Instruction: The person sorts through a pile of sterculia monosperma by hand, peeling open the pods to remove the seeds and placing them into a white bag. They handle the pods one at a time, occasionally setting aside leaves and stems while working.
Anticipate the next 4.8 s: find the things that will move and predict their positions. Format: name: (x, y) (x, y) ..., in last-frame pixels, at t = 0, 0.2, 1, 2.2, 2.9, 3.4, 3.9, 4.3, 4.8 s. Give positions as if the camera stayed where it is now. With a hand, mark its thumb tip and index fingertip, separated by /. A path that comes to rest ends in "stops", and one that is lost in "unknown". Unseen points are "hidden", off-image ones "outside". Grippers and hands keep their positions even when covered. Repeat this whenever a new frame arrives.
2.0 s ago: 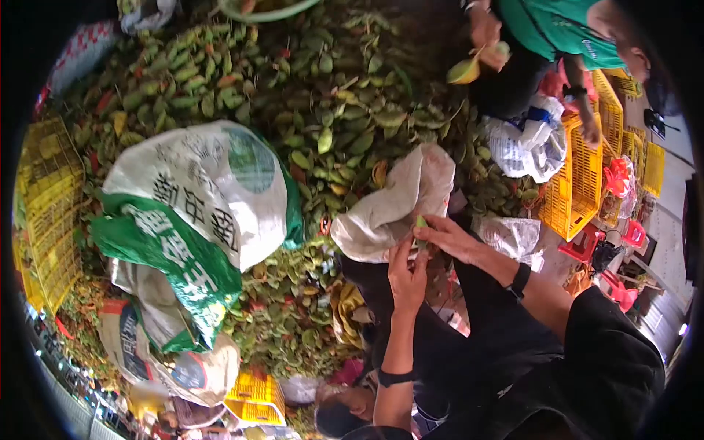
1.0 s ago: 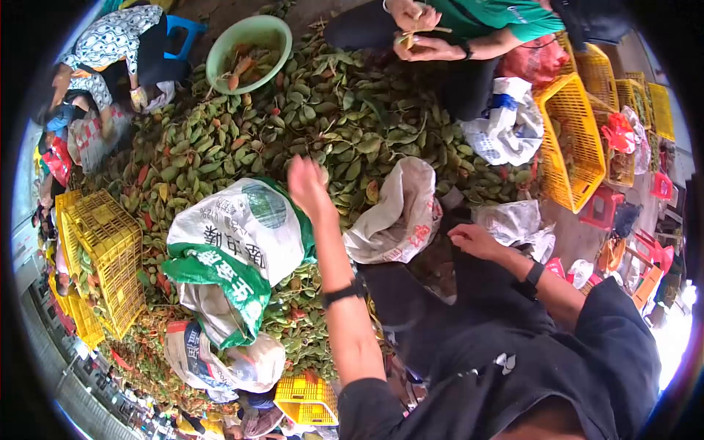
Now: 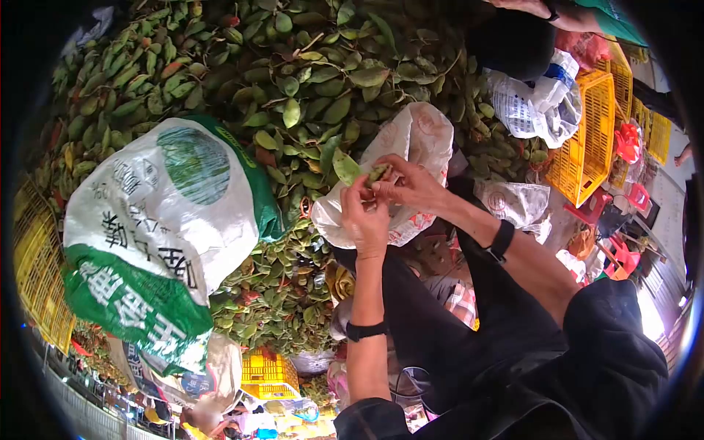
yellow-green pod: (359, 172) (379, 196) (400, 241) (395, 235) (421, 228) (412, 234) (403, 231) (403, 235) (386, 249)
left hand: (383, 192)/(368, 175) (381, 209)/(374, 191) (407, 246)/(409, 244) (388, 241)/(363, 221) (419, 240)/(406, 226) (397, 236)/(397, 227) (389, 216)/(384, 210) (385, 219)/(382, 216) (362, 248)/(355, 236)
right hand: (379, 187)/(380, 165) (397, 199)/(391, 194) (414, 255)/(418, 233) (413, 211)/(409, 196) (412, 227)/(406, 204) (410, 233)/(406, 210) (393, 220)/(391, 200) (395, 216)/(385, 201) (399, 209)/(393, 183)

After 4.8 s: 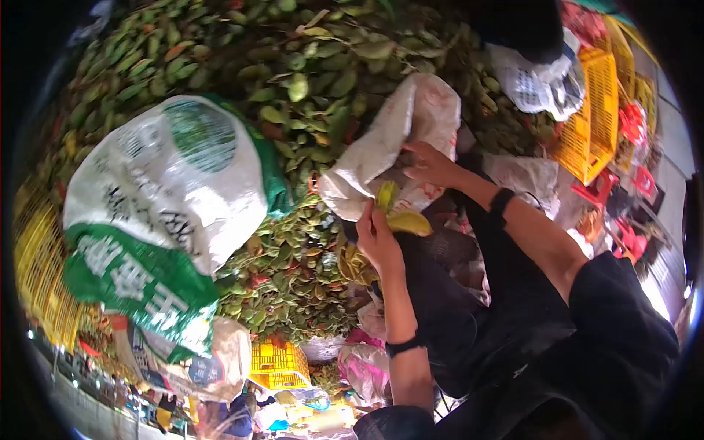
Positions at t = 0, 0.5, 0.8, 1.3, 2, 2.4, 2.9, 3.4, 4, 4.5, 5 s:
white woven bag with red print: (394, 145) (406, 154) (417, 168) (413, 170) (410, 160) (410, 160) (410, 160) (410, 160) (410, 160) (407, 159) (522, 178)
yellow-green pod: (400, 213) (126, 367) hidden hidden hidden hidden hidden hidden hidden hidden hidden
light green pod on a stem: (298, 87) (298, 87) (298, 87) (297, 84) (292, 124) (408, 211) (417, 248) hidden hidden hidden hidden
left hand: (376, 211)/(368, 201) (129, 390)/(121, 398) (168, 361)/(150, 365) (311, 91)/(288, 81) (284, 140)/(295, 141) (423, 222)/(409, 207) (435, 264)/(407, 259) unknown
right hand: (411, 175)/(404, 150) (459, 204)/(453, 195) (470, 230)/(471, 225) (452, 223)/(449, 214) (343, 124)/(343, 85) (414, 197)/(399, 156) (571, 246)/(562, 232) (596, 232)/(589, 225) (606, 208)/(599, 204) (437, 126)/(448, 101) (572, 150)/(561, 136)

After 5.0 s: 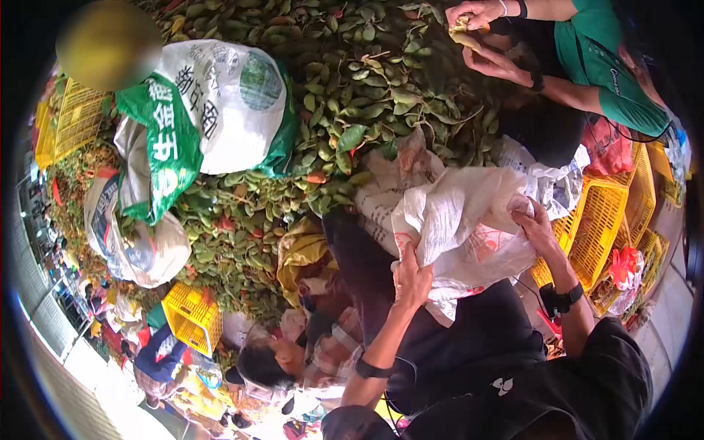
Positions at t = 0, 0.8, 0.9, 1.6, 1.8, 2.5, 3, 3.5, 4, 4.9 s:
white woven bag with red print: (462, 229) (401, 195) stops
orange-brown pod: hidden hidden (316, 183) (395, 214) (413, 228) (403, 227) (391, 234) (382, 238) (108, 178) hidden
yellowish green pod: (360, 178) (360, 178) (360, 178) hidden hidden hidden hidden hidden hidden (332, 174)
left hand: (430, 259)/(417, 242) (325, 192)/(318, 183) (327, 188)/(321, 181) (386, 220)/(398, 210) (399, 221)/(414, 221) (400, 215)/(407, 215) (384, 222)/(391, 224) (377, 236)/(373, 231) (107, 188)/(100, 189) (327, 169)/(331, 168)
right hand: (513, 215)/(511, 204) (418, 202)/(413, 185) (410, 210)/(405, 195) (397, 222)/(397, 212) (420, 226)/(415, 224) (404, 228)/(400, 211) (398, 229)/(393, 218) (389, 246)/(391, 237) (403, 250)/(395, 236) (374, 209)/(372, 205)

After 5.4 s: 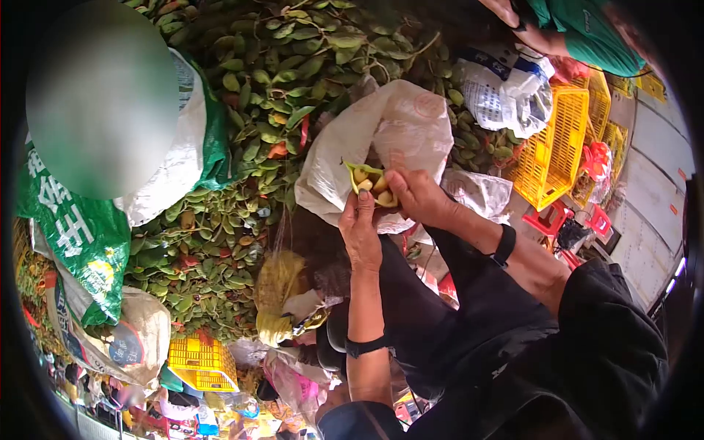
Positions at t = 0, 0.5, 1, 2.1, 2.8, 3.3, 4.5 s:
yellowish green pod: (371, 183) (388, 192) (379, 178) hidden hidden hidden hidden
pointed green pod: hidden hidden hidden hidden (253, 143) (335, 146) (601, 266)
left hand: (363, 191)/(370, 181) (411, 205)/(376, 186) (391, 189)/(369, 174) (127, 292)/(110, 296) (266, 137)/(253, 143) (357, 172)/(315, 148) (632, 253)/(633, 224)
right hand: (388, 178)/(385, 182) (398, 201)/(402, 190) (382, 181)/(376, 169) (397, 184)/(392, 182) (388, 186)/(382, 184) (330, 141)/(325, 131) (615, 253)/(610, 259)

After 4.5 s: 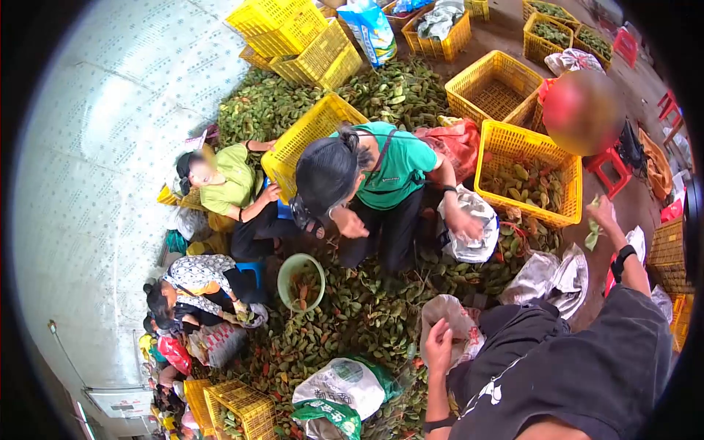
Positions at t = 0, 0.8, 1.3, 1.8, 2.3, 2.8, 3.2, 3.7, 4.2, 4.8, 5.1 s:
red-orange pod: (416, 363) (416, 363) (415, 361) (409, 374) (355, 422) hidden hidden hidden hidden hidden hidden
long green pod: hidden hidden hidden hidden hidden hidden hidden (398, 386) (400, 376) (442, 346) (442, 343)
left hand: (451, 330)/(443, 320) (436, 373)/(434, 371) (414, 362)/(412, 367) (408, 377)/(406, 374) (354, 424)/(349, 424) (397, 384)/(391, 381) (404, 368)/(398, 369) (400, 385)/(394, 388) (398, 379)/(396, 377) (444, 344)/(445, 341) (446, 337)/(442, 337)
right hand: (588, 206)/(600, 204) (439, 353)/(434, 353) (462, 360)/(461, 359) (442, 362)/(441, 361) (429, 369)/(424, 368) (438, 357)/(433, 355) (456, 357)/(456, 355) (436, 362)/(435, 361) (401, 376)/(407, 370) (439, 341)/(443, 337) (443, 340)/(443, 336)

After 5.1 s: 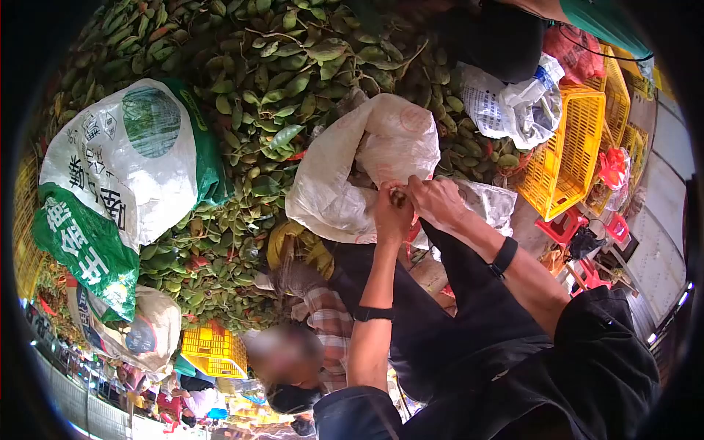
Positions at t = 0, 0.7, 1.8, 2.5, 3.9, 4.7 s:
long green pod: (397, 197) (399, 221) (401, 217) (405, 207) (102, 376) hidden
left hand: (412, 192)/(398, 182) (378, 214)/(398, 204) (401, 224)/(393, 203) (392, 211)/(389, 201) (99, 377)/(96, 363) (275, 150)/(266, 150)
right hand: (410, 198)/(416, 191) (423, 171)/(418, 192) (409, 211)/(421, 206) (406, 214)/(421, 195) (333, 299)/(329, 274) (389, 247)/(388, 240)

